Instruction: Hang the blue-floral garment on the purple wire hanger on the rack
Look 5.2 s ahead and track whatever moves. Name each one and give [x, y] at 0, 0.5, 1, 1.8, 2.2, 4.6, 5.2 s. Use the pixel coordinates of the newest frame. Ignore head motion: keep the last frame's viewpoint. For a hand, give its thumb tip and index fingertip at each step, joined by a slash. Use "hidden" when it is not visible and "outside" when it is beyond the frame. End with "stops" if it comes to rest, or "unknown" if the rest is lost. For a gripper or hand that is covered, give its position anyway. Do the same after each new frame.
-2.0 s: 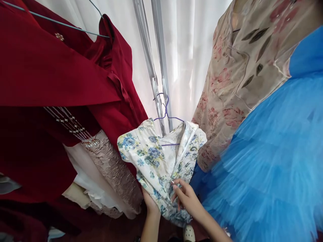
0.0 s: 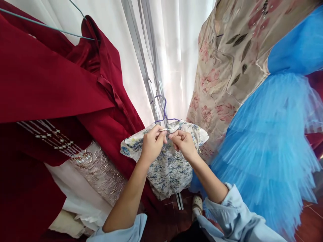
white blue-floral garment: [167, 161] [163, 156] [169, 169] [191, 199] [180, 174] [154, 177] [156, 172]
left hand: [167, 132]/[166, 135] [146, 121]/[146, 124] unknown
right hand: [169, 135]/[172, 140] [166, 141]/[169, 146] [169, 167]/[173, 175] [192, 178]/[193, 181] [186, 131]/[183, 133] [166, 190]/[170, 196] [165, 187]/[168, 197]

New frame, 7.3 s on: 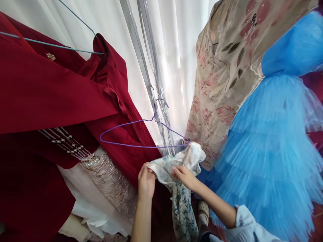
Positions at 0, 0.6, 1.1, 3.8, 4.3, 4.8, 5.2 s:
white blue-floral garment: [179, 180] [193, 218] [179, 191] [152, 199] [154, 171] [161, 169] [167, 166]
purple wire hanger: [151, 129] [151, 129] [151, 129] hidden hidden [167, 122] [167, 122]
left hand: [148, 164]/[150, 167] [186, 206]/[186, 199] [149, 189]/[150, 187] unknown
right hand: [171, 169]/[172, 179] [193, 199]/[192, 200] [196, 148]/[189, 143] [146, 176]/[148, 178] [184, 181]/[180, 182] [173, 184]/[173, 182] [173, 181]/[175, 184]

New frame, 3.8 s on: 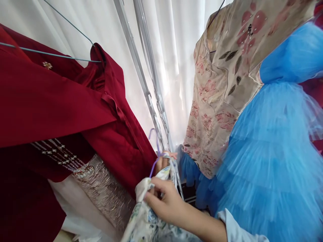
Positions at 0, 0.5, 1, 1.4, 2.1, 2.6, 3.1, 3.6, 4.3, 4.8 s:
white blue-floral garment: [149, 218] [152, 183] [160, 180] [166, 176] [166, 176] [170, 168] [166, 165] [168, 176] [197, 209] [173, 183]
right hand: [143, 191]/[146, 192] [184, 195]/[180, 196] [173, 197]/[173, 194] [173, 193]/[175, 196] [175, 173]/[179, 184] [164, 138]/[166, 145] [168, 146]/[171, 150] [168, 176]/[172, 183] [209, 184]/[208, 186] [186, 138]/[187, 141]

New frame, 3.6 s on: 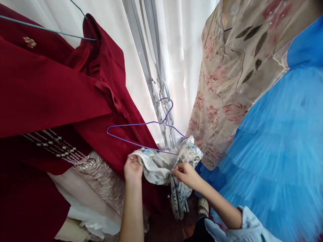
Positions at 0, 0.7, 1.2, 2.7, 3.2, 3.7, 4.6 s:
white blue-floral garment: [172, 168] [203, 201] [179, 176] [177, 232] [164, 181] [161, 171] [170, 168]
purple wire hanger: [157, 131] [157, 131] [157, 131] hidden hidden [164, 123] [164, 123]
right hand: [173, 168]/[176, 175] [217, 177]/[216, 179] [192, 129]/[193, 132] [177, 216]/[168, 174] [193, 191]/[189, 183] [174, 183]/[173, 183] [179, 192]/[184, 199]

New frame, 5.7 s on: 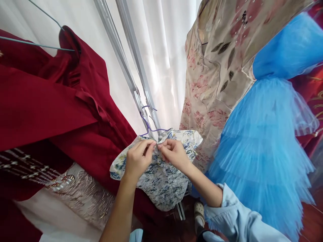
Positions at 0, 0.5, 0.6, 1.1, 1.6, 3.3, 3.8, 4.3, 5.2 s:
white blue-floral garment: [160, 171] [161, 164] [163, 169] [177, 211] [188, 180] [155, 231] [147, 186] [150, 177] [159, 182]
left hand: [155, 144]/[157, 143] [90, 160]/[96, 166] unknown
right hand: [158, 145]/[160, 151] [164, 181]/[165, 184] [164, 186]/[165, 190] [172, 187]/[173, 196] [194, 141]/[196, 144] [127, 188]/[126, 191] [178, 206]/[173, 195] [165, 202]/[163, 194] [168, 196]/[170, 196]

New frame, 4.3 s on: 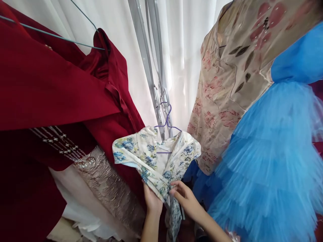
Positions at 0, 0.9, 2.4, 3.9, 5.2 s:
white blue-floral garment: [159, 168] [167, 173] [170, 163] [183, 175] [188, 174]
right hand: [172, 191]/[170, 185] [176, 187]/[177, 188] [170, 135]/[169, 142] [172, 170]/[169, 165] [192, 131]/[192, 134]

